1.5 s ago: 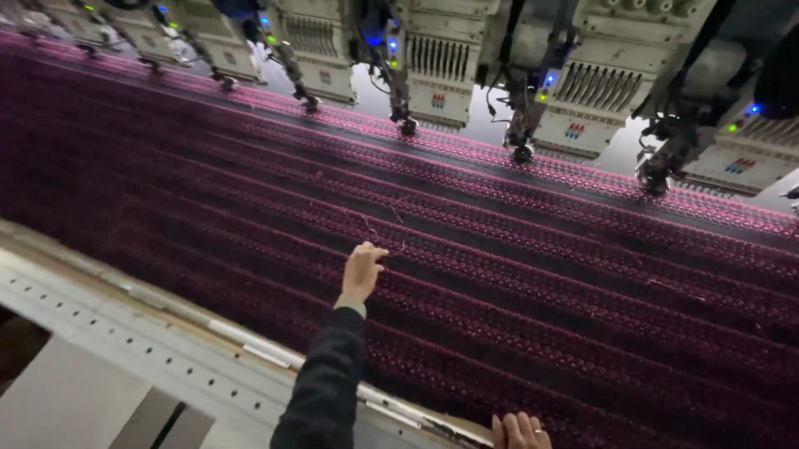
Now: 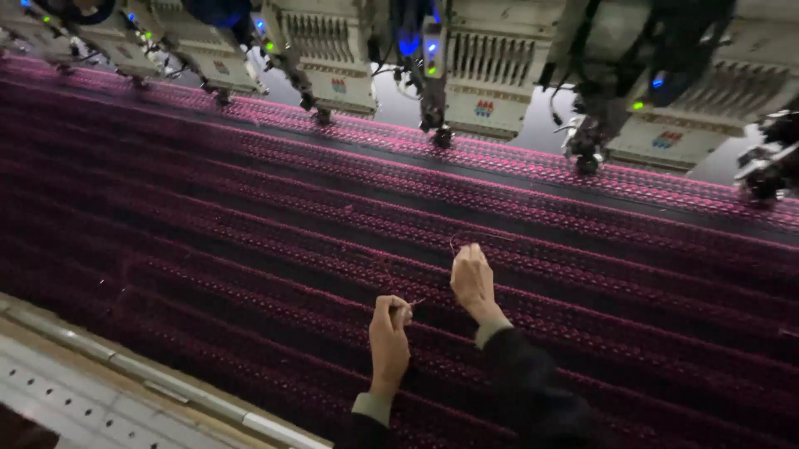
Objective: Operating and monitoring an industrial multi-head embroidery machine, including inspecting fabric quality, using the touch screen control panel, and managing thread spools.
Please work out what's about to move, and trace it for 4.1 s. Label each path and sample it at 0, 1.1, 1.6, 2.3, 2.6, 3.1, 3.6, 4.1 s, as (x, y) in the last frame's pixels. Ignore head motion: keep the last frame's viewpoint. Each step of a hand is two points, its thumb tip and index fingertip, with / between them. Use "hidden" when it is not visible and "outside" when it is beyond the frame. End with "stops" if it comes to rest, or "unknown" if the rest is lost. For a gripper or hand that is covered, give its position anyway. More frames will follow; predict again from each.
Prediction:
bunch of loose pink thread scraps: (411, 306) (595, 404) (563, 390) (529, 362) (622, 384) (757, 428) hidden hidden
left hand: (402, 307)/(408, 311) (396, 264)/(406, 254) (384, 241)/(390, 246) (479, 319)/(462, 287) (599, 396)/(619, 379) outside/(735, 409) (749, 397)/(746, 365) (729, 379)/(719, 345)
right hand: (466, 262)/(463, 261) (616, 386)/(601, 390) (576, 375)/(570, 381) (601, 375)/(616, 344) (651, 424)/(648, 391) (733, 431)/(731, 397) (752, 272)/(756, 264) (779, 328)/(780, 335)

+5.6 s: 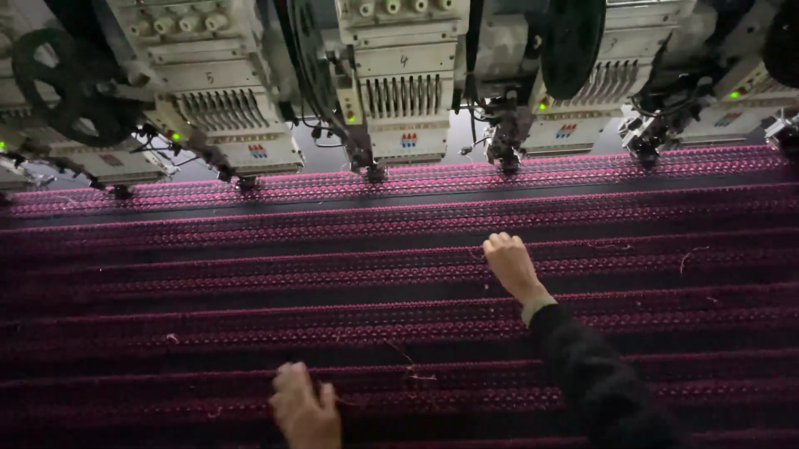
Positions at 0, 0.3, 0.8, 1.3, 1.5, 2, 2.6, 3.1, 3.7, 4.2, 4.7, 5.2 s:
bunch of loose pink thread scraps: (409, 372) (409, 372) (409, 372) (494, 393) (518, 396) (561, 396) (555, 369) (608, 351) outside outside outside outside
left hand: (331, 387)/(298, 367) (448, 403)/(433, 363) (413, 391)/(400, 366) (411, 377)/(404, 366) (426, 373)/(432, 372) (450, 369)/(454, 370) (472, 385)/(471, 382) (507, 359)/(506, 359) (670, 300)/(674, 300) (672, 327)/(679, 329) (671, 310)/(675, 289) (639, 371)/(641, 380)
right hand: (495, 252)/(494, 257) (489, 288)/(491, 293) (482, 375)/(480, 352) (461, 369)/(460, 377) (455, 367)/(455, 372) (521, 355)/(510, 340) (614, 244)/(613, 247) (688, 283)/(686, 286) (699, 288)/(695, 283) (704, 350)/(697, 351) (682, 300)/(687, 304) (652, 368)/(645, 374)

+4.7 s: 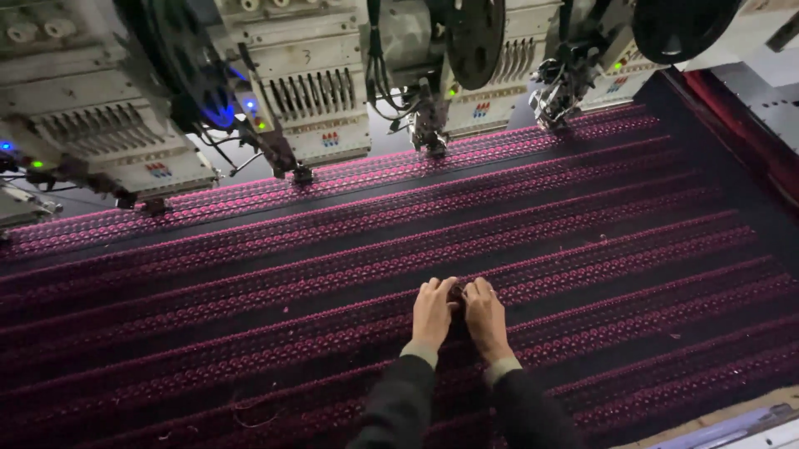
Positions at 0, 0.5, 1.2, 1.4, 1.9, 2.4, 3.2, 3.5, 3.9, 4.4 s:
bunch of loose pink thread scraps: (458, 292) (394, 385) (240, 416) (252, 416) outside hidden hidden hidden hidden hidden
left hand: (455, 304)/(456, 283) (392, 384)/(391, 393) (230, 422)/(235, 425) (239, 429)/(241, 422) outside outside outside outside outside (175, 432)/(175, 430)
right hand: (462, 293)/(469, 295) (395, 381)/(392, 387) (240, 430)/(236, 426) (242, 421)/(245, 425) outside outside outside outside outside (431, 393)/(434, 385)

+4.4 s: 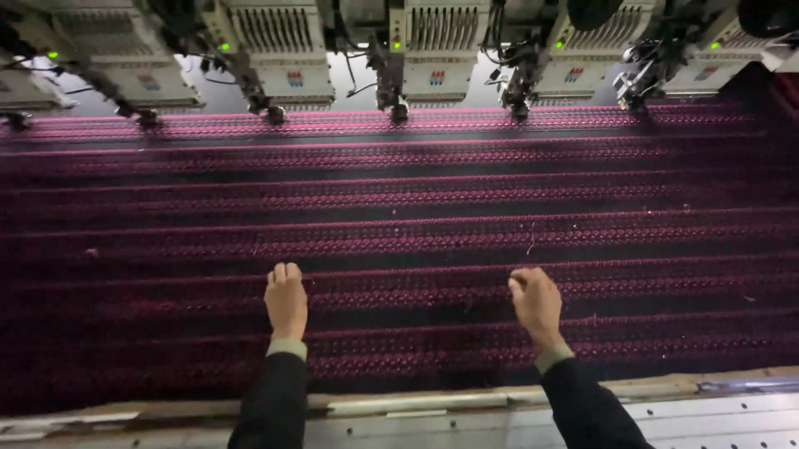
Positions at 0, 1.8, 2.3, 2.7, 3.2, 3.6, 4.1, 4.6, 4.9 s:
left hand: (296, 277)/(295, 276) outside outside unknown

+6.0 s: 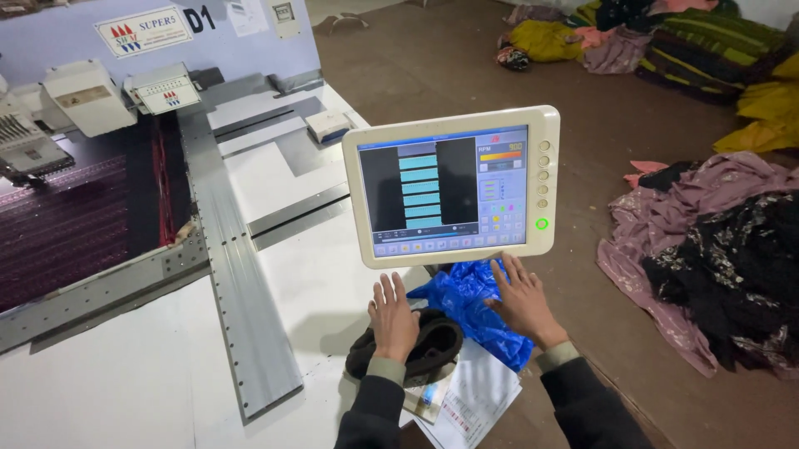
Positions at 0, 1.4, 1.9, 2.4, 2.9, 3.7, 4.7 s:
left hand: (417, 314)/(394, 275) (305, 446)/(289, 393) (318, 441)/(307, 390) (400, 418)/(373, 372) (418, 401)/(396, 358) (420, 393)/(401, 352) (441, 361)/(424, 317)
right hand: (485, 303)/(492, 264) (318, 443)/(311, 389) (357, 435)/(338, 386) (458, 347)/(462, 303) (485, 303)/(488, 275) (480, 271)/(490, 241) (499, 270)/(505, 249)

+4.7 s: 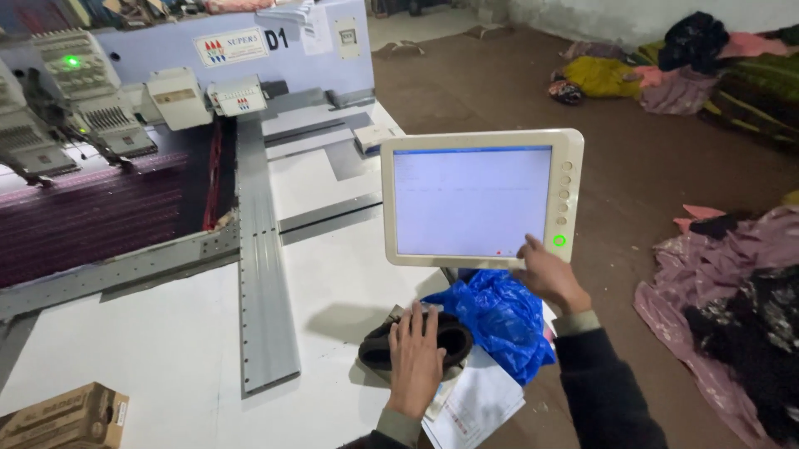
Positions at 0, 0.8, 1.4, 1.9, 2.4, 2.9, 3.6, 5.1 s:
left hand: (444, 351)/(434, 307) (447, 364)/(438, 320) (438, 362)/(421, 317) (428, 376)/(413, 330) (416, 381)/(396, 335) (315, 435)/(301, 384) outside outside
right hand: (511, 276)/(520, 258) (518, 296)/(529, 294) (473, 297)/(484, 269) (507, 293)/(523, 289) (428, 344)/(430, 308) (330, 412)/(322, 365) outside outside

